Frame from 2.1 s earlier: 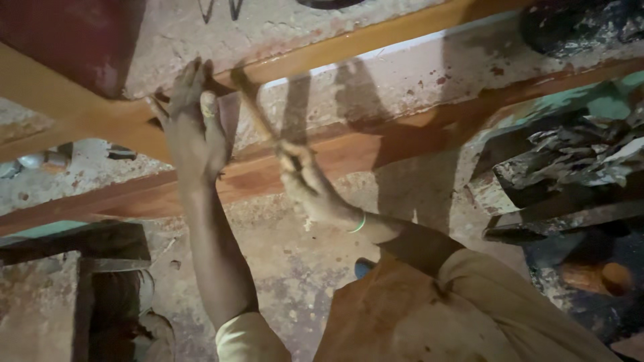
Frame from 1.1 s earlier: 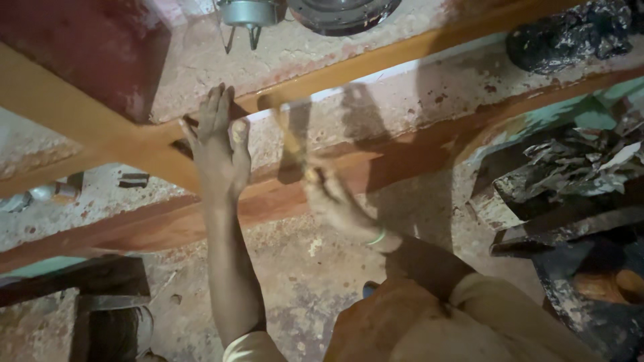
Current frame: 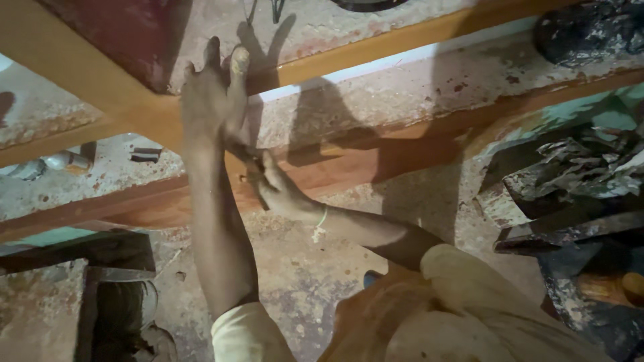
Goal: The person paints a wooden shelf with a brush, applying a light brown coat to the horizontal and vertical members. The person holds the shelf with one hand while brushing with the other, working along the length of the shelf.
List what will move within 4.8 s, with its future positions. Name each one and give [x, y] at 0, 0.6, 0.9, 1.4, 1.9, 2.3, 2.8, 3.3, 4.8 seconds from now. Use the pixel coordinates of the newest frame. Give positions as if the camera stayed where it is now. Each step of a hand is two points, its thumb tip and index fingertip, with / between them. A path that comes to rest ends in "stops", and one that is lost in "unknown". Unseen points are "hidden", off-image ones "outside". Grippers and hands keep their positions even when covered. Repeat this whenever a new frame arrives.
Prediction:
flat paintbrush coated in light brown paint: [240, 151] [418, 84] [610, 50] [427, 90] outside [439, 102] outside [545, 50] [597, 50]
left hand: [242, 51]/[211, 38] [244, 58]/[229, 46] [282, 47]/[235, 19] [402, 54]/[369, 12] [403, 53]/[361, 16] [398, 50]/[358, 15] [424, 39]/[386, 3] [471, 38]/outside [480, 43]/[450, 8]
right hand: [255, 179]/[246, 150] [444, 109]/[430, 102] [596, 100]/[607, 77] [445, 131]/[438, 101] [637, 75]/outside [463, 140]/[454, 110] outside [571, 91]/[552, 67] [603, 94]/[591, 81]

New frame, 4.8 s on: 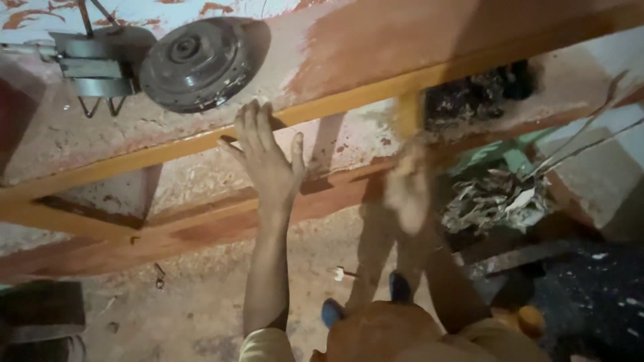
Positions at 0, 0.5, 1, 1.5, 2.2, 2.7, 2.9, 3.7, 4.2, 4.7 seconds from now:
flat paintbrush coated in light brown paint: [409, 131] [506, 83] [447, 111] [590, 58] [515, 98] [431, 114] [396, 137] [323, 162] [457, 115] [361, 137]
left hand: [298, 130]/[263, 101] [295, 116]/[265, 94] [285, 114]/[252, 100] [287, 114]/[255, 98] [285, 115]/[258, 98] [284, 117]/[257, 97] [283, 120]/[255, 97] [291, 128]/[262, 96] [297, 142]/[259, 103] [236, 147]/[197, 115]
right hand: [421, 169]/[408, 158] [516, 125]/[510, 108] [450, 155]/[455, 133] [608, 85]/[585, 77] [529, 145]/[528, 124] [440, 155]/[442, 142] [429, 172]/[419, 163] [355, 202]/[346, 173] [442, 164]/[453, 143] [375, 186]/[375, 159]

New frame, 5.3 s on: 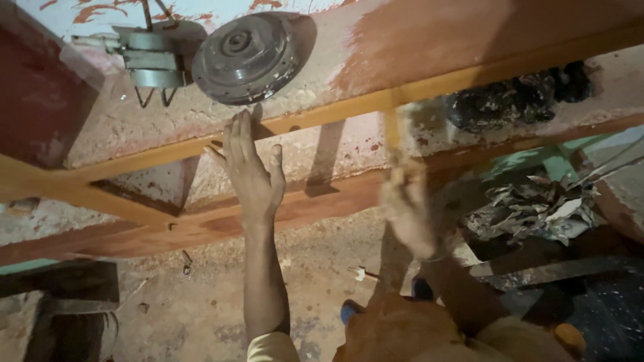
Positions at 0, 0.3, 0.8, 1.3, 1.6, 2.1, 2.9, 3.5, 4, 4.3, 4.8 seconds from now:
flat paintbrush coated in light brown paint: [393, 144] [299, 173] [420, 152] [285, 182] [350, 153] [515, 116] [528, 117] [429, 142] [496, 117] [351, 175] [343, 190]
left hand: [277, 144]/[244, 112] [268, 146]/[233, 111] [280, 146]/[241, 112] [265, 145]/[237, 113] [269, 146]/[239, 114] [275, 141]/[241, 113] [274, 138]/[241, 113] [276, 140]/[247, 116] [281, 140]/[248, 115] [287, 154]/[242, 129] [368, 211]/[376, 210]
right hand: [397, 182]/[393, 160] [326, 207]/[314, 179] [412, 199]/[417, 168] [304, 224]/[302, 184] [369, 202]/[366, 162] [498, 167]/[513, 132] [533, 161]/[529, 142] [440, 186]/[444, 159] [474, 170]/[486, 147] [374, 211]/[370, 183] [383, 203]/[373, 197]

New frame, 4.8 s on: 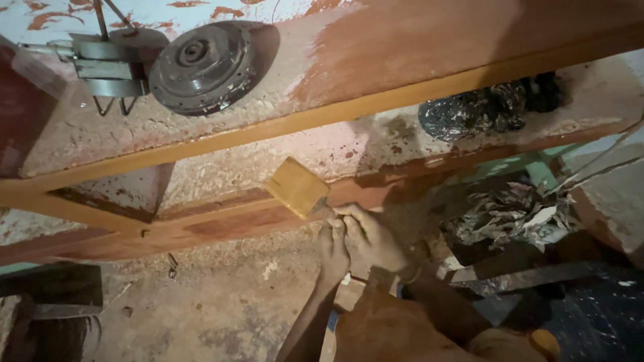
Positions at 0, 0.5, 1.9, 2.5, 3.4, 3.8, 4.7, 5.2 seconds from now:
flat paintbrush coated in light brown paint: [311, 200] [329, 191] [344, 170] [196, 196] [216, 198] [258, 185] [261, 189] [264, 185]
left hand: [336, 222]/[346, 221] [338, 217]/[344, 205] [345, 207]/[338, 183] [223, 218]/[200, 199] [239, 223]/[219, 203] [281, 206]/[259, 184] [278, 218]/[263, 195] [285, 214]/[269, 194]
right hand: [348, 215]/[340, 208] [389, 102]/[394, 71] [390, 110]/[396, 83] [396, 110]/[396, 81] [390, 111]/[396, 82] [396, 110]/[397, 83] [410, 106]/[392, 79] [410, 113]/[396, 83]

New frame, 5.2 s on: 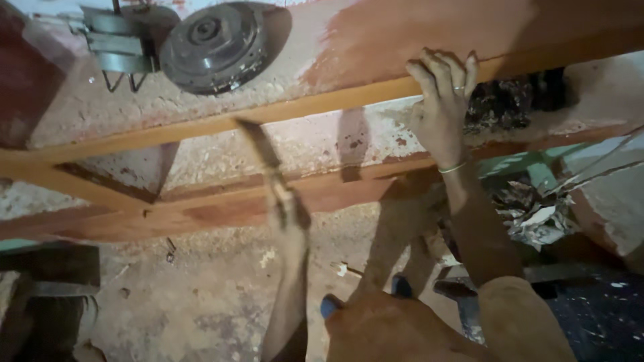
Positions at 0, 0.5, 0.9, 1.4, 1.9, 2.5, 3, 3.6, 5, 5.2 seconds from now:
flat paintbrush coated in light brown paint: [270, 168] [339, 155] [231, 185] [366, 155] [289, 170] [364, 155] [298, 165] [345, 154] [247, 181] [216, 185]
left hand: [291, 198]/[275, 177] [348, 190]/[345, 178] [264, 200]/[237, 185] [368, 195]/[361, 171] [310, 197]/[295, 174] [360, 194]/[356, 178] [317, 194]/[297, 171] [354, 192]/[343, 165] [269, 204]/[267, 198] [249, 205]/[223, 190]

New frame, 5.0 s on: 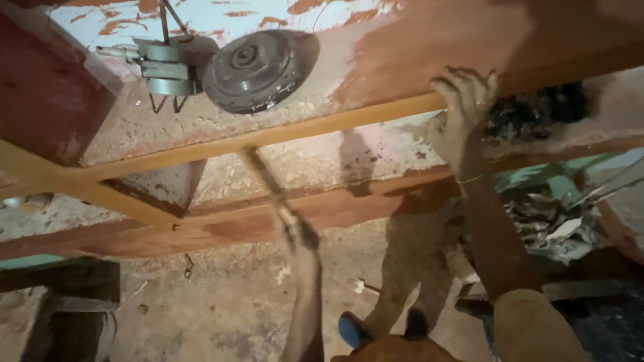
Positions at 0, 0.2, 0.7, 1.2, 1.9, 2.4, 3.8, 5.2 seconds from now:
flat paintbrush coated in light brown paint: [275, 194] [248, 199] [382, 162] [256, 187] [368, 162] [295, 180] [404, 163] [346, 171]
left hand: [296, 216]/[293, 210] [279, 216]/[254, 203] [383, 202]/[371, 176] [294, 203]/[267, 191] [378, 197]/[371, 175] [320, 199]/[294, 182] [400, 198]/[389, 169] [359, 202]/[352, 182]
right hand: [443, 111]/[435, 84] [439, 109]/[433, 80] [437, 107]/[433, 78] [429, 112]/[433, 80] stops

